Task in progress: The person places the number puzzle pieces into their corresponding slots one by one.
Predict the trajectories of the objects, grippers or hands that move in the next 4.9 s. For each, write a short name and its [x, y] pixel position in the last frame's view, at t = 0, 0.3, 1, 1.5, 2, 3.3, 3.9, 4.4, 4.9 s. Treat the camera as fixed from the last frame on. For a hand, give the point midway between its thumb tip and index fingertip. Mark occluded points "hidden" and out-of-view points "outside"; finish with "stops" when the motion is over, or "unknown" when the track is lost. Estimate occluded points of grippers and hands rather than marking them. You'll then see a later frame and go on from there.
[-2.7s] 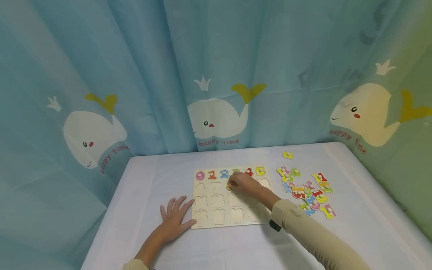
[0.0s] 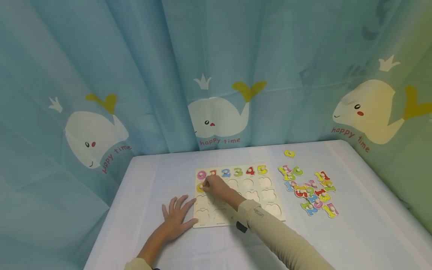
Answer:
pink number 7 piece: [311, 184] [311, 184] [311, 184] [311, 184] [311, 184] hidden [302, 180] [252, 190] [221, 186]
right hand: [204, 189] [207, 190] [223, 187] [250, 181] [275, 177] [310, 171] [303, 179] [254, 189] [222, 187]

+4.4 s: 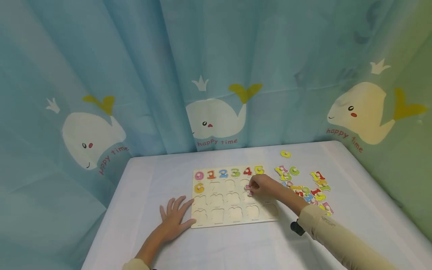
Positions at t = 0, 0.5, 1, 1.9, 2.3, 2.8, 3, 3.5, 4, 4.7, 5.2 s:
pink number 7 piece: [249, 190] [219, 187] [214, 185] stops
right hand: [251, 190] [220, 187] [214, 185] [216, 186] [216, 186] [230, 189] [242, 184] [281, 170] [292, 167] [288, 160] [287, 159]

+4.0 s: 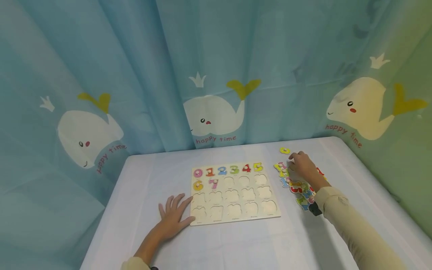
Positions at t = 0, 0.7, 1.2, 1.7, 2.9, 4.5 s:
yellow number 8 piece: [285, 150] [283, 150] [282, 150] [280, 153] [228, 181] [229, 182]
right hand: [291, 163] [287, 156] [286, 155] [280, 155] [230, 181] [293, 168]

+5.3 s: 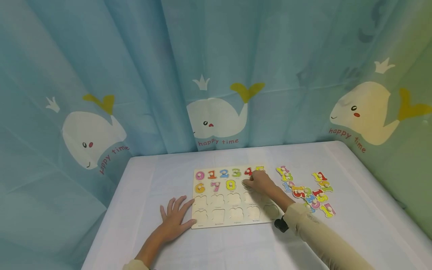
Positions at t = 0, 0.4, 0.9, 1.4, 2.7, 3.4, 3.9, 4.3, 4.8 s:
blue and pink number 10 piece: [288, 186] [288, 186] [288, 186] hidden [262, 183] stops
yellow and red number 11 piece: [319, 177] [319, 177] [319, 177] [319, 177] [319, 177] [318, 175] [290, 178] [268, 180] [226, 203]
right hand: [249, 185] [247, 186] [253, 183] [287, 182] [262, 183] [316, 175] unknown

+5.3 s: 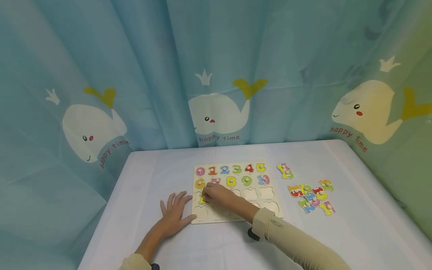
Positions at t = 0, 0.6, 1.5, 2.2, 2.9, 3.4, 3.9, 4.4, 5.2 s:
right hand: [205, 198] [198, 198] [239, 194] [287, 184] [301, 188] [292, 178] [289, 173] [325, 184] [310, 193]

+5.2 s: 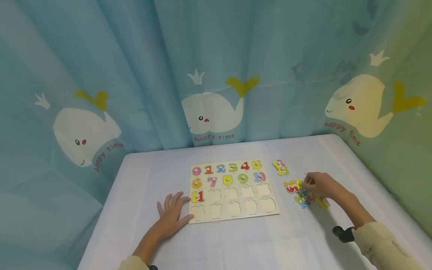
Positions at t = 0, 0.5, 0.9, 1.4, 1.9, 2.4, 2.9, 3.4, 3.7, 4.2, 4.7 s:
green and blue number 12 piece: [302, 201] [288, 197] [235, 203] [214, 195] stops
yellow and green number 13 piece: [283, 171] [283, 171] [283, 171] [283, 171] [283, 171] [281, 171] [271, 176] [234, 193] stops
right hand: [305, 188] [288, 198] [237, 202] [214, 195] [228, 193] [284, 171] [274, 177] [237, 194] [234, 196] [254, 172] [278, 165]

